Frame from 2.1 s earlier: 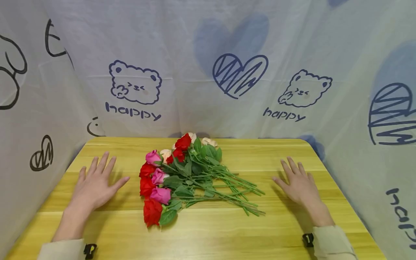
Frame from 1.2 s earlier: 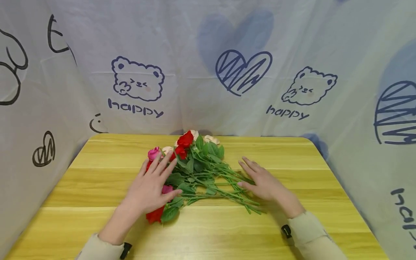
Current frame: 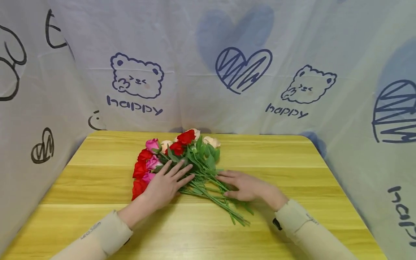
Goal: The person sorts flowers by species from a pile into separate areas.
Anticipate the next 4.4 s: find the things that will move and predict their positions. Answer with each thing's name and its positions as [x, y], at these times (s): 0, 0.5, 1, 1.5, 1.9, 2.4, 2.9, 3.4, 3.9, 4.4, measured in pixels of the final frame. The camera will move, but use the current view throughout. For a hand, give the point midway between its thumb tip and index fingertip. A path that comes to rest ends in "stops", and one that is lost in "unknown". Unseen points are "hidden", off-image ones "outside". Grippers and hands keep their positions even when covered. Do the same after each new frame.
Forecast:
bunch of mixed roses: [182, 170] [169, 169] [157, 164] [156, 163] [149, 161] [127, 161] [114, 160] stops
white rose: hidden hidden [176, 174] [174, 172] [165, 171] [143, 171] [130, 170] stops
red rose: [201, 162] [187, 169] [172, 167] [171, 166] [161, 166] [138, 166] [125, 165] [125, 164] [129, 162] [129, 162]
left hand: [188, 180] [164, 173] [150, 173] [157, 178] [148, 176] [127, 176] [114, 176] [112, 176] [118, 166] [125, 174]
right hand: [217, 182] [192, 193] [172, 184] [169, 177] [157, 177] [136, 177] [123, 176] [122, 175] [128, 167] [142, 164]

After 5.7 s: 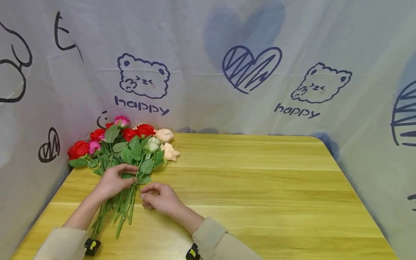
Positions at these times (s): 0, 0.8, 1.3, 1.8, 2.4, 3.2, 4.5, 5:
white rose: [140, 170] [147, 160] [156, 156] [193, 150] [250, 150] [311, 161] stops
left hand: [141, 172] [148, 160] [152, 158] [139, 164] [136, 176] stops
right hand: [142, 191] [147, 185] [157, 181] [192, 177] [246, 175] [305, 179] [312, 177] [313, 176]

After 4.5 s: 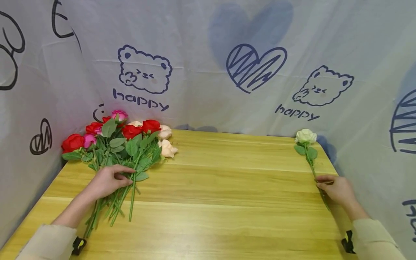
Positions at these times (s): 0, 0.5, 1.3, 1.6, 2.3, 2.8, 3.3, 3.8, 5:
red rose: [136, 160] [136, 159] [135, 146] [140, 132] [179, 128] [200, 125] [206, 129] [208, 128] [254, 145]
left hand: [137, 174] [136, 173] [137, 162] [146, 152] [184, 147] [204, 145] [208, 148] [209, 148] [147, 154]
right hand: [309, 179] [310, 178] [302, 164] [286, 159] [235, 165] [208, 171] [207, 173] [209, 171] [254, 178]

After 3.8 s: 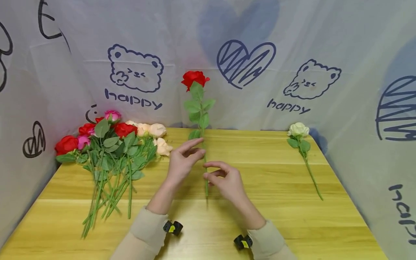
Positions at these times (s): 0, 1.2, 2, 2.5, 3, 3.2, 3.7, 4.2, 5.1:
red rose: [201, 125] [247, 140] [252, 156] stops
peach rose: [130, 159] [130, 159] [130, 159] [131, 158] [131, 158] [131, 157] [135, 154] [154, 139] [197, 136]
left hand: [203, 144] [142, 153] [132, 163] [138, 166] [135, 165] [135, 163] [139, 156] [159, 148] [202, 149]
right hand: [203, 167] [248, 172] [256, 185] [256, 186] [256, 186] [255, 185] [252, 169] [224, 166] [201, 177]

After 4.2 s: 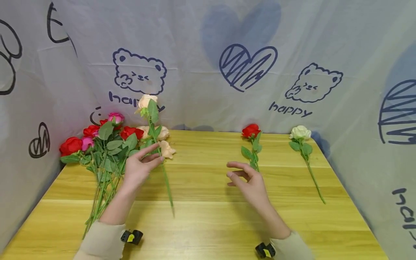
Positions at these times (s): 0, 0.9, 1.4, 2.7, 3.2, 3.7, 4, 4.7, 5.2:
peach rose: [157, 141] [199, 137] [204, 140] [279, 139] [313, 150] [316, 153] stops
left hand: [161, 149] [204, 151] [209, 152] [152, 160] [137, 168] [137, 171] [137, 174] stops
right hand: [226, 167] [203, 179] [207, 179] [273, 180] [306, 185] [317, 186] stops

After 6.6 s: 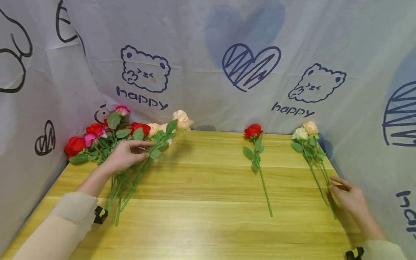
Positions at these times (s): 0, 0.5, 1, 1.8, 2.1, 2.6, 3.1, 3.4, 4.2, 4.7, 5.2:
peach rose: [155, 151] [162, 135] [185, 123] [212, 140] [216, 143] [217, 139] [248, 138] [273, 139] [311, 161] stops
left hand: [153, 149] [163, 132] [183, 130] [210, 144] [213, 146] [215, 144] [198, 148] [179, 150] [159, 156] stops
right hand: [322, 177] [286, 161] [244, 158] [216, 171] [216, 173] [221, 170] [247, 169] [271, 170] [308, 181] stops

